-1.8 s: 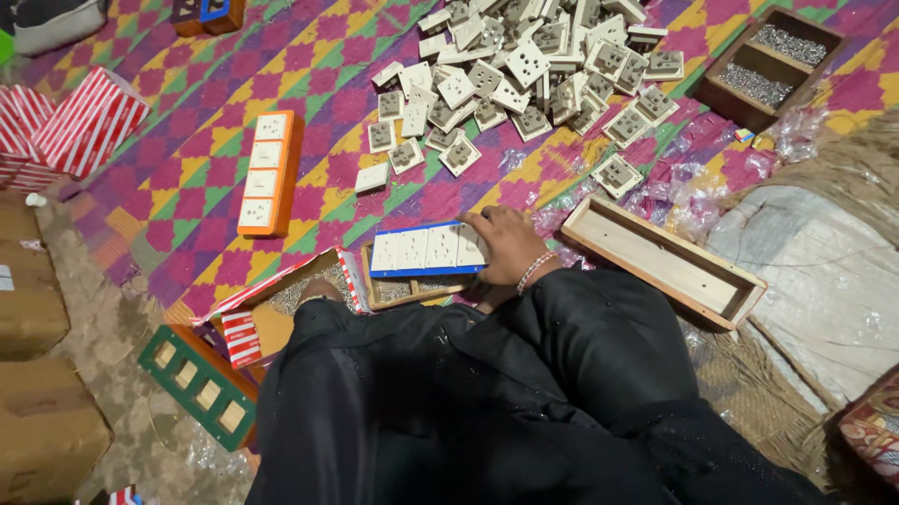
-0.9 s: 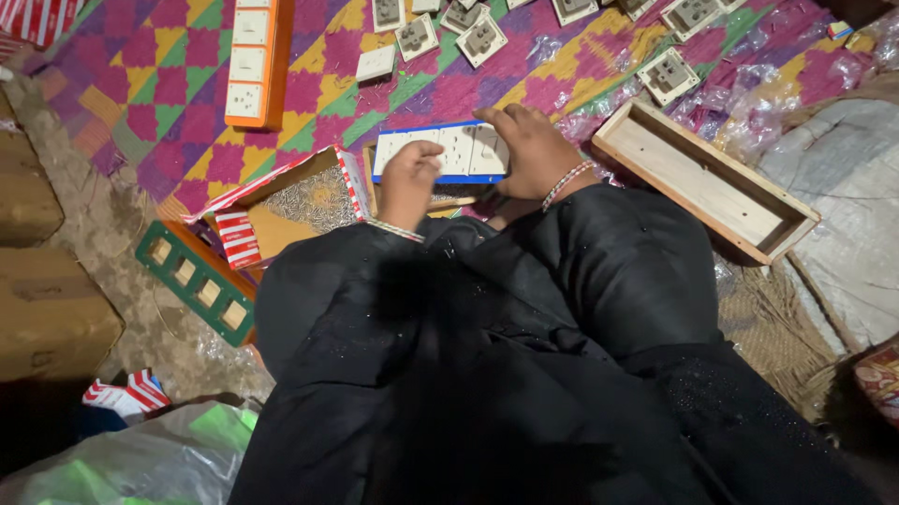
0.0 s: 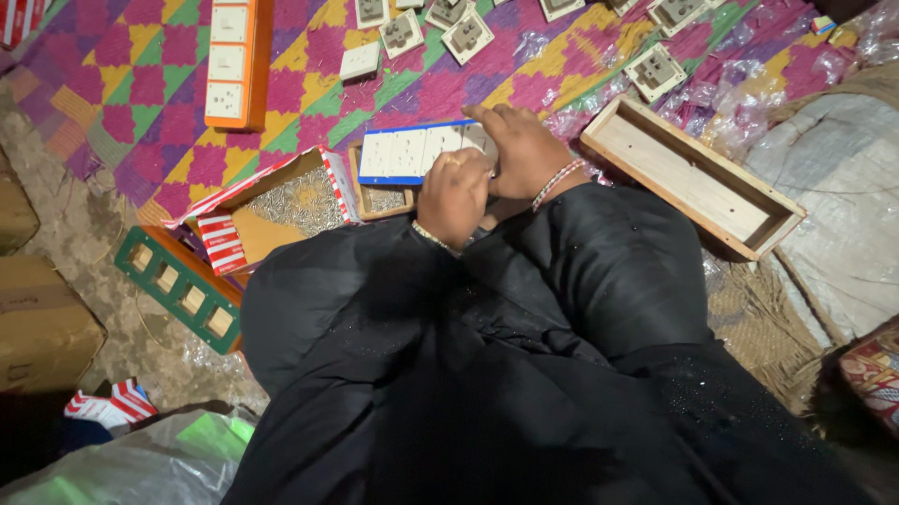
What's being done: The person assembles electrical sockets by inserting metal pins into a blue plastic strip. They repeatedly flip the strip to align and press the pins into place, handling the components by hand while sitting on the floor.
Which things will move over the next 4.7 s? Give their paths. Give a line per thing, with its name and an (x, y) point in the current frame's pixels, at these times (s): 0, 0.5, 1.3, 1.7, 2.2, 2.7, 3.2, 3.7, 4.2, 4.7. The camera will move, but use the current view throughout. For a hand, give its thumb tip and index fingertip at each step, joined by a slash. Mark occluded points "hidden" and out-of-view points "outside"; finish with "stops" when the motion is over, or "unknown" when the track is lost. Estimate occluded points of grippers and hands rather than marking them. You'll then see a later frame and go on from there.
left hand: (485, 174)/(489, 163) (409, 173)/(411, 155) (337, 224)/(333, 215) (318, 198)/(309, 196) (449, 142)/(446, 137) (480, 127)/(481, 118) (479, 151)/(482, 145) (418, 174)/(429, 195) (421, 174)/(428, 186) (410, 170)/(416, 172)
right hand: (484, 174)/(465, 105) (488, 189)/(466, 108) (487, 185)/(466, 104) (489, 187)/(465, 102) (486, 189)/(471, 89) (491, 188)/(473, 89) (491, 187)/(473, 91) (490, 188)/(464, 102) (490, 191)/(472, 125) (477, 204)/(464, 159)

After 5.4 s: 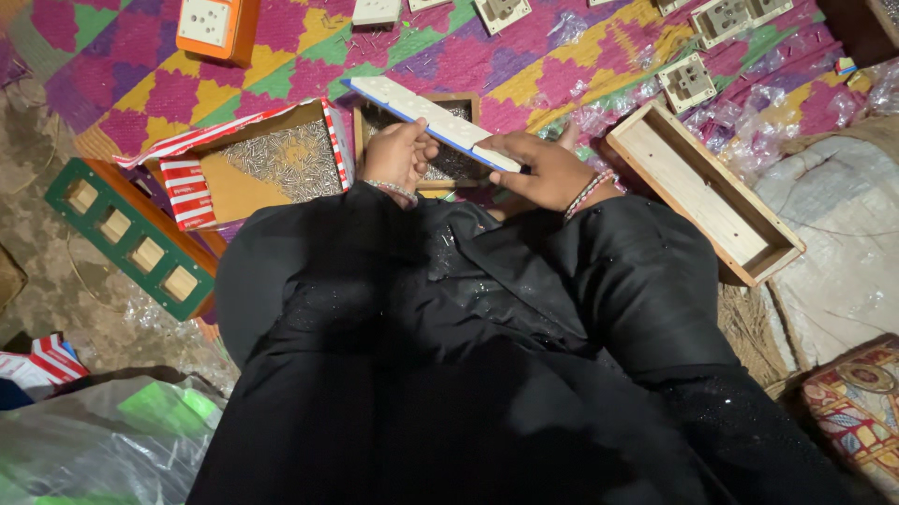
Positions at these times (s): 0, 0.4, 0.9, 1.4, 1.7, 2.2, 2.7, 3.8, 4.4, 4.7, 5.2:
blue strip with four white sockets: (435, 125) (447, 107) (457, 102) stops
left hand: (420, 120)/(424, 131) (416, 113)/(425, 121) (450, 157)/(444, 153) (447, 155)/(444, 156) (463, 135)/(461, 133) (482, 133)/(481, 127) (486, 132)/(482, 128) (481, 142)/(485, 134) (469, 142)/(485, 135) (468, 141)/(483, 134) (431, 119)/(441, 113)
right hand: (497, 180)/(486, 144) (502, 160)/(489, 138) (526, 124)/(505, 116) (524, 133)/(505, 125) (525, 135)/(509, 128) (519, 135)/(496, 128) (519, 135)/(495, 126) (520, 137)/(499, 130) (520, 137)/(499, 128) (517, 139)/(497, 131) (522, 135)/(502, 125)

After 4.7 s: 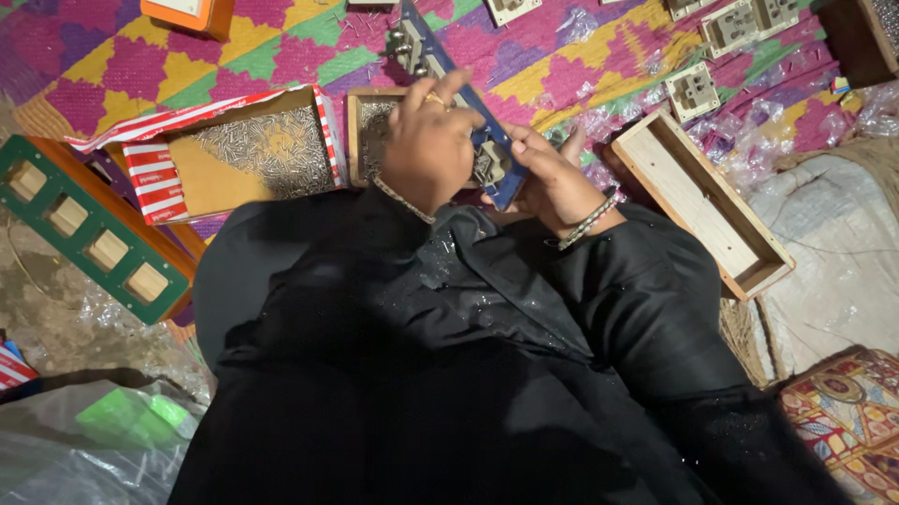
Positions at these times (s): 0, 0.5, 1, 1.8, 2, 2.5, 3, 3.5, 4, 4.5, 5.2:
blue strip with four white sockets: (455, 105) (454, 100) (458, 99) (463, 100) (464, 100) (473, 107) stops
left hand: (464, 140)/(481, 134) (423, 114)/(434, 108) (442, 164)/(436, 161) (435, 153)/(431, 151) (446, 163)/(443, 160) (469, 150)/(466, 146) (474, 158)/(473, 155) (470, 149)/(470, 146) stops
right hand: (518, 142)/(494, 130) (524, 138)/(500, 124) (530, 127)/(501, 114) (535, 121)/(495, 121) (540, 115)/(486, 126) (549, 119)/(488, 131) (548, 121)/(495, 128) (548, 118)/(493, 127) (544, 121)/(492, 131) stops

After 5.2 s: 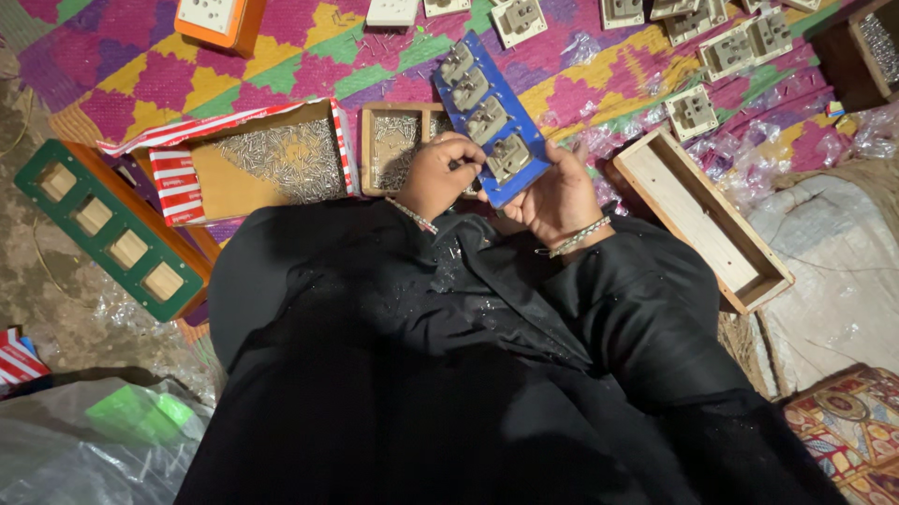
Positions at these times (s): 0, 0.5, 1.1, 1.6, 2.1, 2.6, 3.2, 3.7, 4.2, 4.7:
blue strip with four white sockets: (489, 118) (491, 115) (489, 116) (489, 117) (484, 115) (440, 142) (442, 141) stops
left hand: (477, 166)/(480, 156) (475, 158)/(474, 148) (474, 158)/(472, 147) (475, 159)/(470, 152) (464, 156)/(460, 147) (425, 197)/(434, 144) (406, 171)/(409, 149) (383, 171)/(376, 168) (286, 158)/(281, 157) (307, 155)/(303, 154)
right hand: (552, 139)/(500, 148) (552, 135)/(501, 143) (552, 135)/(499, 143) (551, 136)/(501, 143) (545, 146)/(508, 140) (482, 225)/(482, 171) (483, 242)/(493, 158) (488, 229)/(499, 147) (486, 225)/(501, 140) (481, 232)/(493, 148)

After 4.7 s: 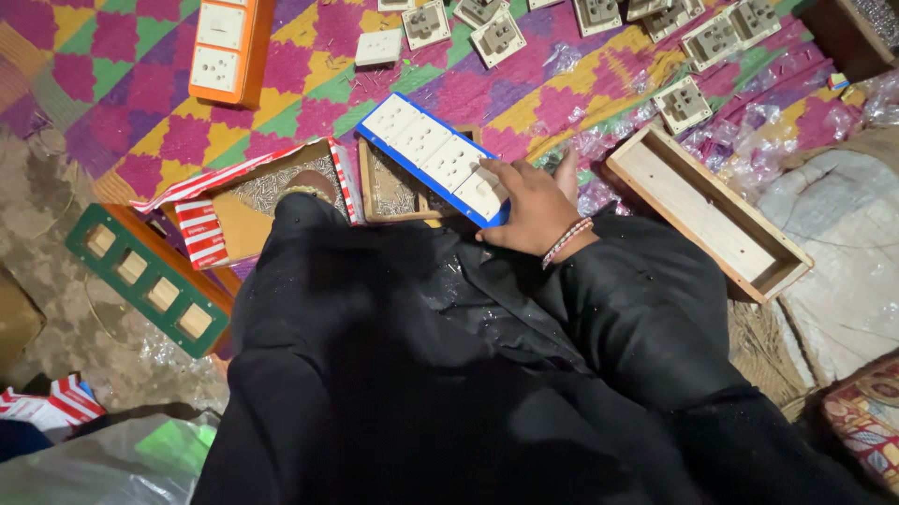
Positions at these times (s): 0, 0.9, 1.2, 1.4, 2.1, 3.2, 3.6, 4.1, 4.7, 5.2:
blue strip with four white sockets: (437, 160) (435, 159) (436, 157) (437, 157) (434, 154) (429, 152) (437, 142) (458, 121) (492, 117) (489, 112)
left hand: (328, 193)/(324, 192) (465, 215)/(466, 209) (474, 221)/(478, 212) (475, 219)/(476, 215) (458, 192)/(459, 213) (455, 188)/(462, 198) (457, 169)/(465, 181) (434, 151)/(448, 159) (418, 155)/(416, 164) (432, 184)/(431, 183)
right hand: (482, 246)/(484, 166) (479, 241)/(477, 165) (478, 240)/(479, 168) (477, 236)/(478, 165) (474, 229)/(484, 161) (496, 225)/(478, 190) (509, 180)/(482, 166) (533, 160)/(534, 133) (560, 147)/(573, 118) (550, 149)/(567, 117)

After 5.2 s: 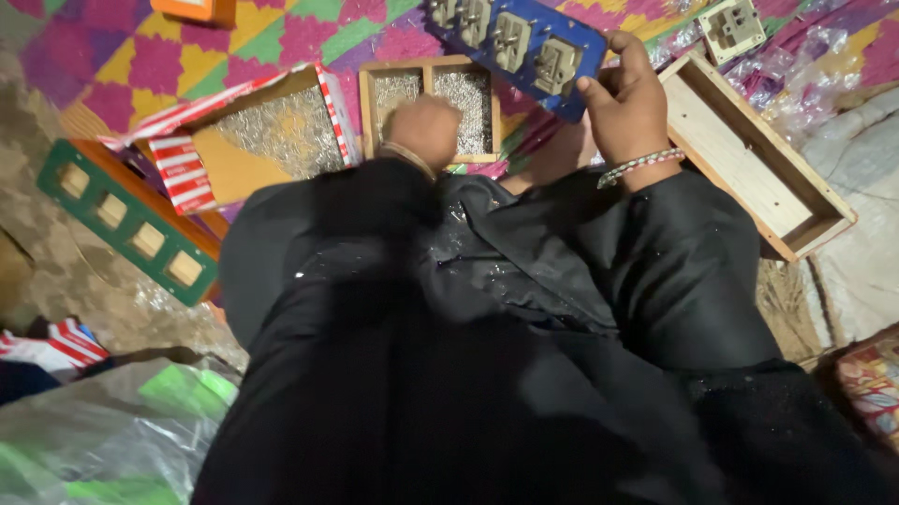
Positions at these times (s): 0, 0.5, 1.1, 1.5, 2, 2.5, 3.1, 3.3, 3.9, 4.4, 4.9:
blue strip with four white sockets: (508, 39) (503, 46) (495, 33) (492, 34) (487, 37) stops
left hand: (444, 128)/(443, 127) (460, 139)/(457, 138) (512, 71)/(511, 62) (512, 64)/(510, 57) (506, 65)/(505, 59) (505, 65)/(503, 63) (509, 75)/(507, 67) (508, 79)/(507, 67) stops
right hand: (580, 83)/(602, 42) (556, 91)/(571, 55) (526, 94)/(542, 61) (515, 101)/(531, 64) (511, 105)/(528, 69) (513, 107)/(525, 72) (507, 108)/(518, 75) stops

